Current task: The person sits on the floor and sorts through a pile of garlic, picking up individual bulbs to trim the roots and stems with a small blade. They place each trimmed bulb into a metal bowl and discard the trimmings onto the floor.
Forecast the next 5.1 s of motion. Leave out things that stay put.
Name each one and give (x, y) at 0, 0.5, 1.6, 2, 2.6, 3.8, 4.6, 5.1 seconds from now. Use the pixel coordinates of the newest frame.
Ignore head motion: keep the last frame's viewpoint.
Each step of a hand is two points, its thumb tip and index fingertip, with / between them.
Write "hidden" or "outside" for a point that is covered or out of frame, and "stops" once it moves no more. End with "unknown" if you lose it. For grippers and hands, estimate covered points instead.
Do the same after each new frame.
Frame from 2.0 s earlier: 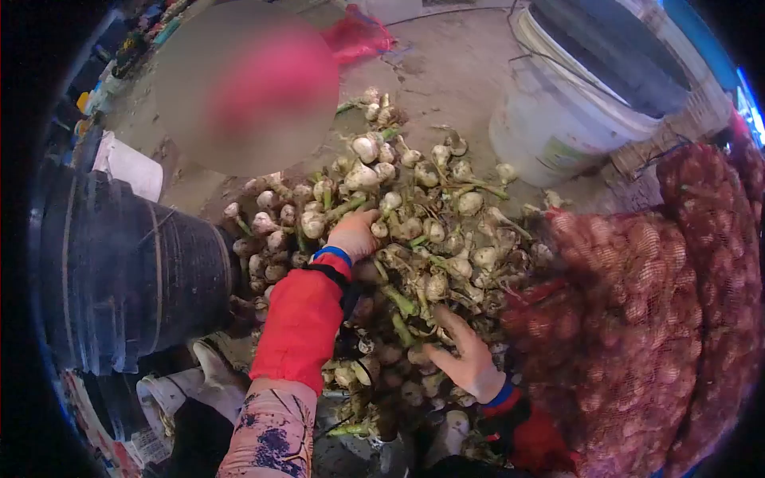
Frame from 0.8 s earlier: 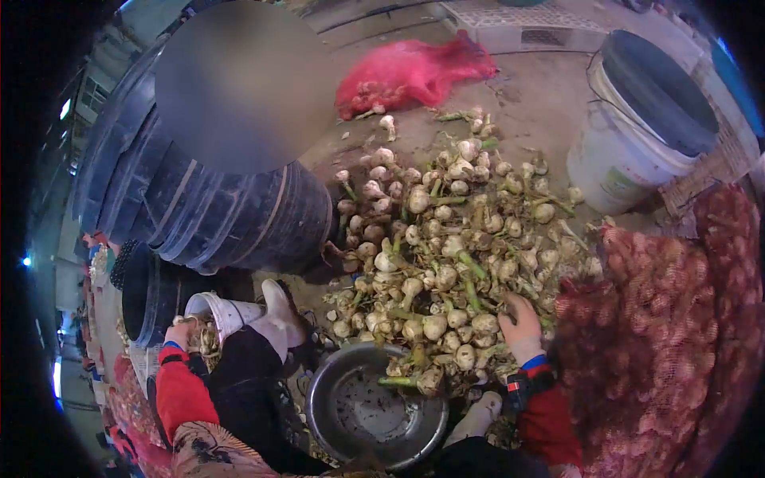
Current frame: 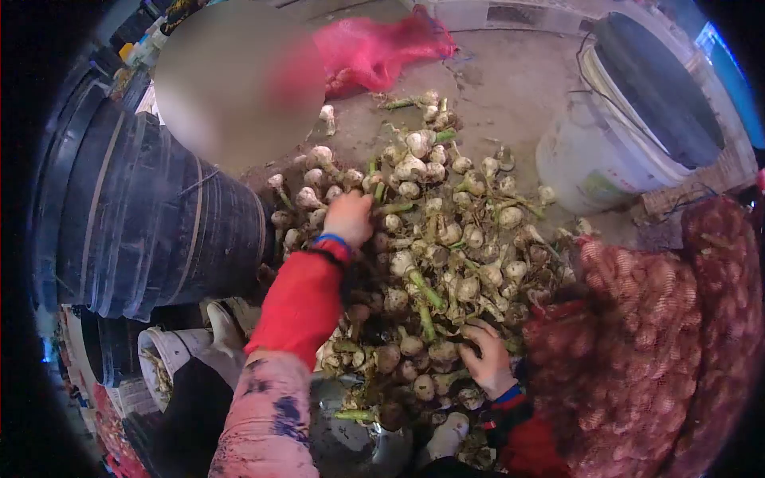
garlic bulb with green stem: hidden hidden (395, 210) (338, 298) (154, 376) hidden hidden hidden
white short-stemmed garlic bulb: (327, 116) (327, 116) (327, 116) (327, 116) (327, 116) (325, 110) (393, 180) hidden
handful of garlic bulbs: (435, 111) (435, 111) (435, 111) (435, 111) (435, 111) (435, 111) (435, 111) (454, 132)
left hand: (365, 228)/(368, 202) (334, 233)/(312, 208) (391, 225)/(396, 212) (316, 319)/(334, 286) (146, 374)/(151, 361) (318, 117)/(305, 113) (368, 176)/(387, 170) (459, 142)/(460, 115)
right hand: (463, 349)/(466, 333) (462, 346)/(464, 331) (461, 342)/(464, 325) (464, 340)/(465, 327) (468, 335)/(468, 321) (466, 182)/(479, 161) (461, 176)/(475, 161) (463, 164)/(480, 147)

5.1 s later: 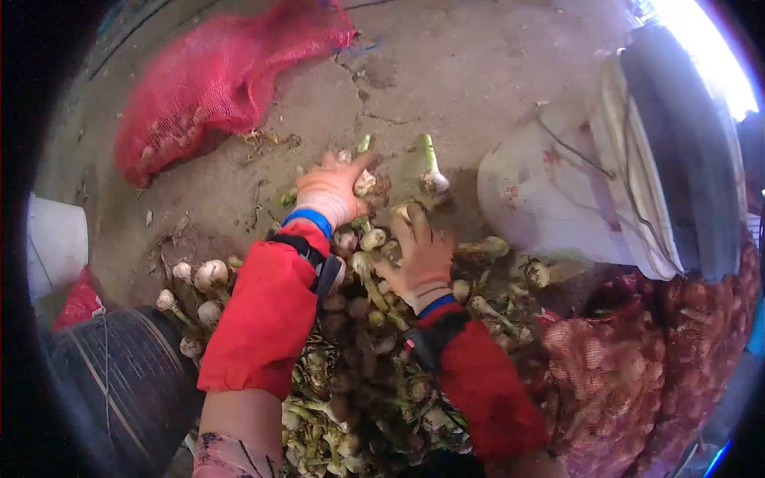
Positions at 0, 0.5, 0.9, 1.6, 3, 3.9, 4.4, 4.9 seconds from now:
garlic bulb with pale green stem: (434, 180) (415, 201) hidden hidden hidden hidden hidden hidden
handful of garlic bulbs: (361, 182) (355, 208) (382, 339) hidden hidden hidden hidden hidden
left hand: (370, 205)/(366, 155) (344, 230)/(353, 187) (375, 384)/(381, 347) outside outside outside outside outside
right hand: (381, 249)/(402, 213) (400, 232)/(412, 214) (394, 380)/(403, 343) outside unknown

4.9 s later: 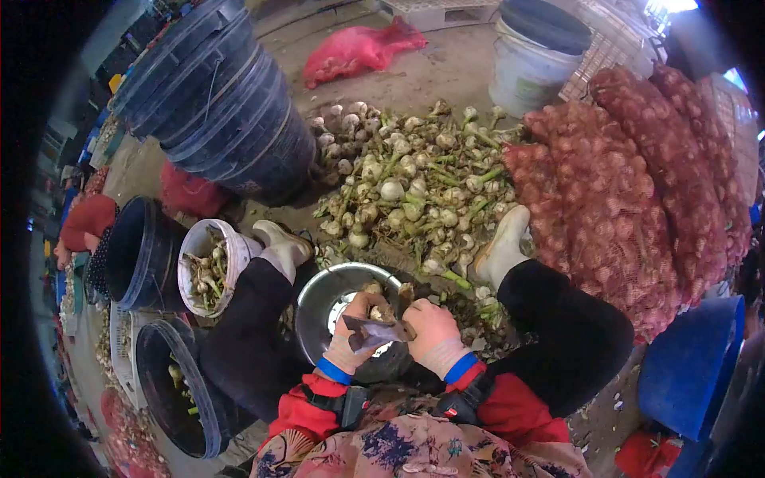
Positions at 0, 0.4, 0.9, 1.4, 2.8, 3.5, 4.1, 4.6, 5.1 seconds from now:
wide trimming blade: (377, 331) (384, 331) (405, 322) (443, 288) (386, 335) (370, 349) (386, 343) (416, 304) (443, 297)
metal bowl: (350, 318) (350, 318) (350, 318) (350, 318) (350, 318) (350, 318) (350, 318) (350, 318) (376, 307)
garlic bulb: (379, 313) (386, 312) (341, 298) (347, 308) hidden hidden hidden hidden hidden
garlic bulb: hidden hidden hidden hidden (368, 308) (374, 333) (319, 298) (312, 295) (324, 309)
left hand: (399, 331)/(382, 303) (407, 334)/(389, 304) (357, 312)/(354, 289) (357, 320)/(355, 304) (380, 330)/(369, 290) (393, 366)/(374, 316) (319, 313)/(342, 289) (327, 316)/(321, 289) (337, 319)/(312, 307)
right hand: (411, 334)/(408, 323) (418, 327)/(414, 313) (413, 318)/(417, 305) (436, 307)/(440, 297) (405, 339)/(409, 329) (409, 348)/(406, 337) (400, 338)/(399, 325) (407, 311)/(416, 300) (428, 303)/(434, 297)

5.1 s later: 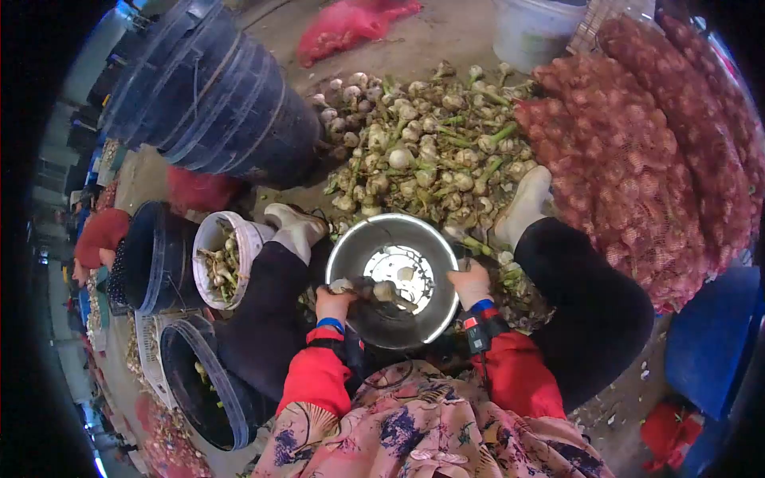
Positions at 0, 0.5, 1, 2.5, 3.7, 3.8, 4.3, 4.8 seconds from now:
wide trimming blade: (463, 265) (466, 270) (479, 256) (428, 314) (487, 248) (491, 245) (471, 273) (412, 318)
garlic bulb: (384, 290) (400, 269) (389, 274) (362, 279) hidden hidden hidden hidden
garlic bulb: hidden hidden hidden hidden (419, 182) (406, 180) (425, 286) (426, 299)
left hand: (355, 297)/(329, 286) (406, 275)/(389, 265) (404, 287)/(390, 255) (366, 296)/(376, 263) (429, 191)/(414, 179) (412, 191)/(405, 186) (439, 320)/(433, 260) (447, 333)/(428, 282)
right hand: (447, 272)/(454, 266) (453, 277)/(460, 271) (455, 270)/(463, 257) (440, 316)/(438, 299) (453, 267)/(457, 253) (456, 265)/(459, 252) (445, 295)/(442, 272) (448, 322)/(449, 311)

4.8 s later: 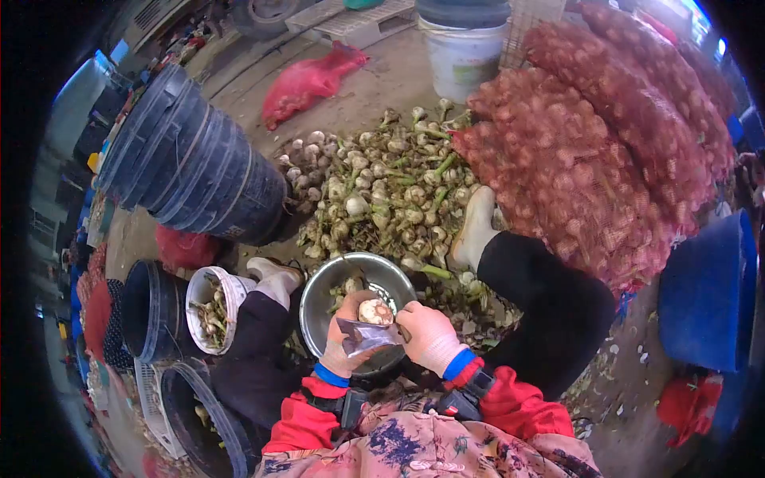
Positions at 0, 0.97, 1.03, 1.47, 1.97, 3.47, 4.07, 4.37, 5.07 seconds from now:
wide trimming blade: (371, 335) (412, 308) (445, 291) (377, 319) (426, 289) (424, 279) (373, 333) (436, 288) (373, 317)
garlic bulb: (374, 313) (368, 325) (364, 334) (322, 289) (348, 315) hidden hidden hidden hidden
garlic bulb: hidden hidden hidden hidden hidden (376, 306) (367, 314) (360, 331) (338, 297)
left hand: (397, 340)/(375, 300) (392, 338)/(360, 304) (380, 337)/(345, 303) (320, 298)/(340, 285) (359, 324)/(355, 313) (391, 332)/(376, 284) (390, 324)/(369, 302) (383, 347)/(357, 311) (341, 316)/(348, 291)
right hand: (404, 335)/(402, 325) (423, 317)/(419, 308) (436, 301)/(434, 295) (392, 318)/(386, 304) (423, 300)/(431, 287) (398, 312)/(394, 287) (406, 332)/(403, 325) (440, 297)/(439, 292) (387, 318)/(389, 310)

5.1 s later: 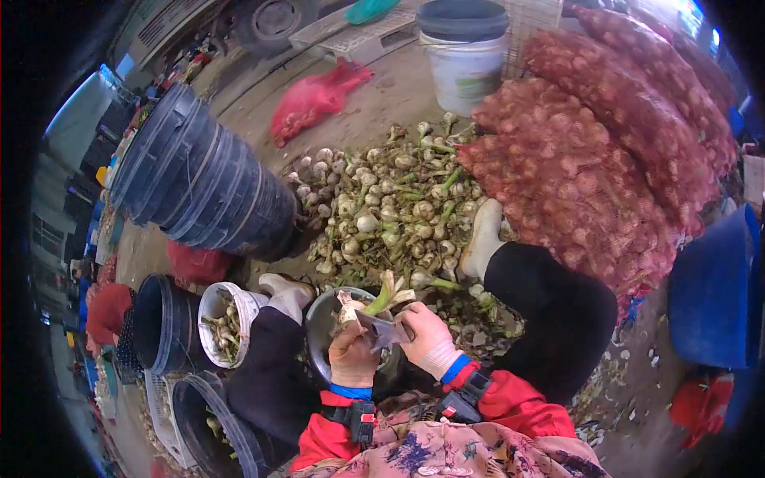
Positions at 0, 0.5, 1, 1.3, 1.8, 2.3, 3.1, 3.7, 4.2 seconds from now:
wide trimming blade: (385, 331) (424, 289) (435, 255) (454, 257) (439, 285) (376, 341) (402, 319) (428, 323) (432, 282)
garlic bulb: (350, 312) (352, 339) hidden hidden hidden hidden hidden hidden hidden
large garlic bulb with thick green stem: (420, 280) (420, 280) (420, 280) (420, 285) (388, 289) (379, 323) (318, 318) (331, 307) hidden
left hand: (354, 330)/(360, 306) (362, 339)/(352, 329) (409, 297)/(407, 287) (426, 277)/(427, 280) (394, 310)/(386, 271) (400, 351)/(376, 307) (323, 324)/(325, 312) (338, 316)/(346, 305) (361, 260)/(350, 257)
right hand: (398, 332)/(400, 323) (416, 319)/(425, 309) (431, 295)/(442, 287) (432, 284)/(440, 278) (427, 304)/(428, 291) (414, 349)/(411, 342) (410, 330)/(412, 317) (423, 336)/(425, 326) (412, 318)/(415, 312)

